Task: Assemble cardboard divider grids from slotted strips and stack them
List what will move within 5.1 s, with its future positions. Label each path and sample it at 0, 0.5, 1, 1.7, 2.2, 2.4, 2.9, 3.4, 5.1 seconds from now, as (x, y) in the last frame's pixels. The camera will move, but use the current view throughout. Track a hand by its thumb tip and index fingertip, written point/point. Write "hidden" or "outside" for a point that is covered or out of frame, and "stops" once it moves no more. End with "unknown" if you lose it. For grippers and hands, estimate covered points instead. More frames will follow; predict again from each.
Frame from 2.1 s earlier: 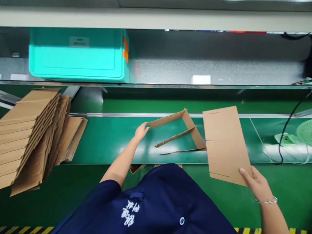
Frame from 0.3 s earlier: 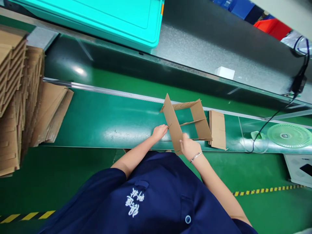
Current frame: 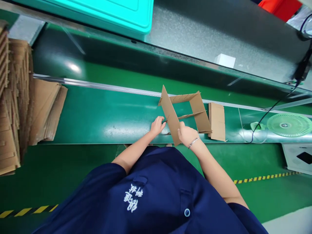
slotted cardboard strip: (170, 116) (169, 114) (166, 113) (167, 117) (168, 116) (168, 117) (169, 116) (170, 117) (177, 120)
left hand: (165, 125)/(165, 123) (169, 139)/(168, 140) (169, 140)/(168, 141) (159, 104)/(160, 100) (159, 102)/(160, 103) (160, 102)/(161, 103) (166, 124)/(166, 124) (166, 122)/(165, 123) (174, 115)/(174, 114)
right hand: (179, 130)/(180, 129) (178, 128)/(179, 126) (172, 134)/(174, 131) (171, 123)/(172, 122) (174, 125)/(175, 123) (174, 124)/(175, 122) (173, 124)/(175, 122) (173, 124)/(175, 122) (208, 137)/(210, 134)

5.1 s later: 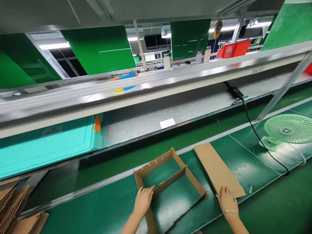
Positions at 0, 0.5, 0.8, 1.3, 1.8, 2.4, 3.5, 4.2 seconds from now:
cardboard divider grid: (168, 185) (166, 189) (164, 192) (161, 197) (160, 196) (158, 199) (158, 195) (159, 194)
slotted cardboard strip: (145, 203) (141, 206) (139, 208) (134, 211) stops
slotted cardboard strip: (219, 170) (229, 175) (212, 178) (193, 179) (177, 178) (177, 181) (174, 177) (172, 176)
right hand: (220, 195)/(221, 187) (250, 202)/(243, 196) (245, 210)/(234, 204) (220, 210)/(216, 199) (200, 209)/(196, 194) (194, 208)/(192, 195) (191, 204)/(192, 200) (187, 207)/(188, 201)

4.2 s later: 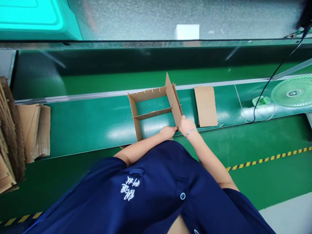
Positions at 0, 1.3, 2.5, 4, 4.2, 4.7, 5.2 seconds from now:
slotted cardboard strip: (174, 102) (173, 101) (180, 112) (166, 108) stops
slotted cardboard strip: (206, 106) (206, 106) (206, 109) (168, 110) (165, 110) (164, 105) (163, 106)
left hand: (174, 132)/(175, 131) (172, 111)/(171, 111) (186, 107)/(187, 100) (169, 94)/(170, 84) (164, 105)/(166, 98) (166, 135)/(167, 134) (166, 134)/(167, 133)
right hand: (180, 124)/(181, 121) (178, 116)/(178, 102) (200, 125)/(206, 121) (175, 132)/(176, 123) (173, 131)/(175, 123) (170, 132)/(173, 120) (170, 131)/(172, 123)

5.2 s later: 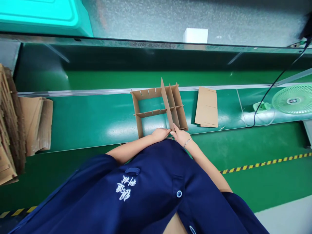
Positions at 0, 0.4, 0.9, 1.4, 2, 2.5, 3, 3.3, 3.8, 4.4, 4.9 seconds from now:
slotted cardboard strip: (167, 105) (166, 104) (167, 108) (168, 107) (169, 115) (170, 112) stops
slotted cardboard strip: (207, 107) (207, 107) (207, 107) (207, 107) (208, 107) (212, 106) (174, 108) (170, 109) (163, 111) stops
left hand: (169, 133)/(169, 133) (168, 133)/(169, 132) (164, 117)/(165, 117) (161, 112)/(163, 111) (179, 108)/(182, 100) (166, 103)/(167, 95) (144, 96)/(143, 88) (151, 95)/(153, 89) (159, 113)/(161, 113) (160, 115)/(160, 114) (172, 107)/(174, 103)
right hand: (173, 131)/(175, 123) (172, 124)/(173, 122) (167, 119)/(171, 112) (172, 113)/(174, 99) (200, 113)/(202, 108) (208, 122)/(209, 117) (188, 131)/(189, 127) (183, 135)/(184, 129) (169, 137)/(171, 125) (168, 130)/(170, 122) (168, 129)/(169, 125)

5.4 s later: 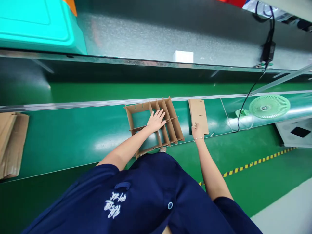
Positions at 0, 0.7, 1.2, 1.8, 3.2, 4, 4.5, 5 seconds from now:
slotted cardboard strip: (198, 116) (201, 117) (155, 120) (153, 121) (144, 124) (148, 127) (143, 124) (143, 124)
slotted cardboard strip: hidden hidden (195, 119) (195, 119) (195, 119) (198, 117) (201, 118) (152, 122)
left hand: (166, 120)/(166, 111) (143, 114)/(143, 107) (137, 109)/(139, 103) (148, 126)/(150, 123) (147, 126)/(147, 127) (159, 122)/(160, 115) (159, 122)/(160, 115) (133, 121)/(136, 120)
right hand: (193, 127)/(195, 124) (215, 135)/(214, 132) (172, 142)/(173, 138) (167, 148)/(169, 142) (153, 140)/(154, 129) (193, 132)/(200, 128) (202, 133)/(203, 132) (170, 147)/(171, 143)

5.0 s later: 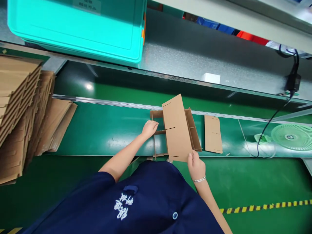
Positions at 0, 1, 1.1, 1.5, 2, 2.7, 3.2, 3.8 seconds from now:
slotted cardboard strip: (176, 128) (163, 127) (162, 127) (161, 129) stops
left hand: (157, 125)/(159, 124) (159, 129)/(160, 126) (159, 129)/(160, 126) (159, 123)/(162, 122) (159, 155)/(160, 155) (158, 144)/(159, 146) (157, 130)/(160, 129) (168, 124)/(171, 119)
right hand: (190, 155)/(190, 151) (172, 150)/(174, 145) (170, 151)/(172, 145) (167, 153)/(169, 146) (166, 152)/(168, 146) (164, 153)/(166, 147) (165, 138)/(168, 127) (163, 140)/(168, 131)

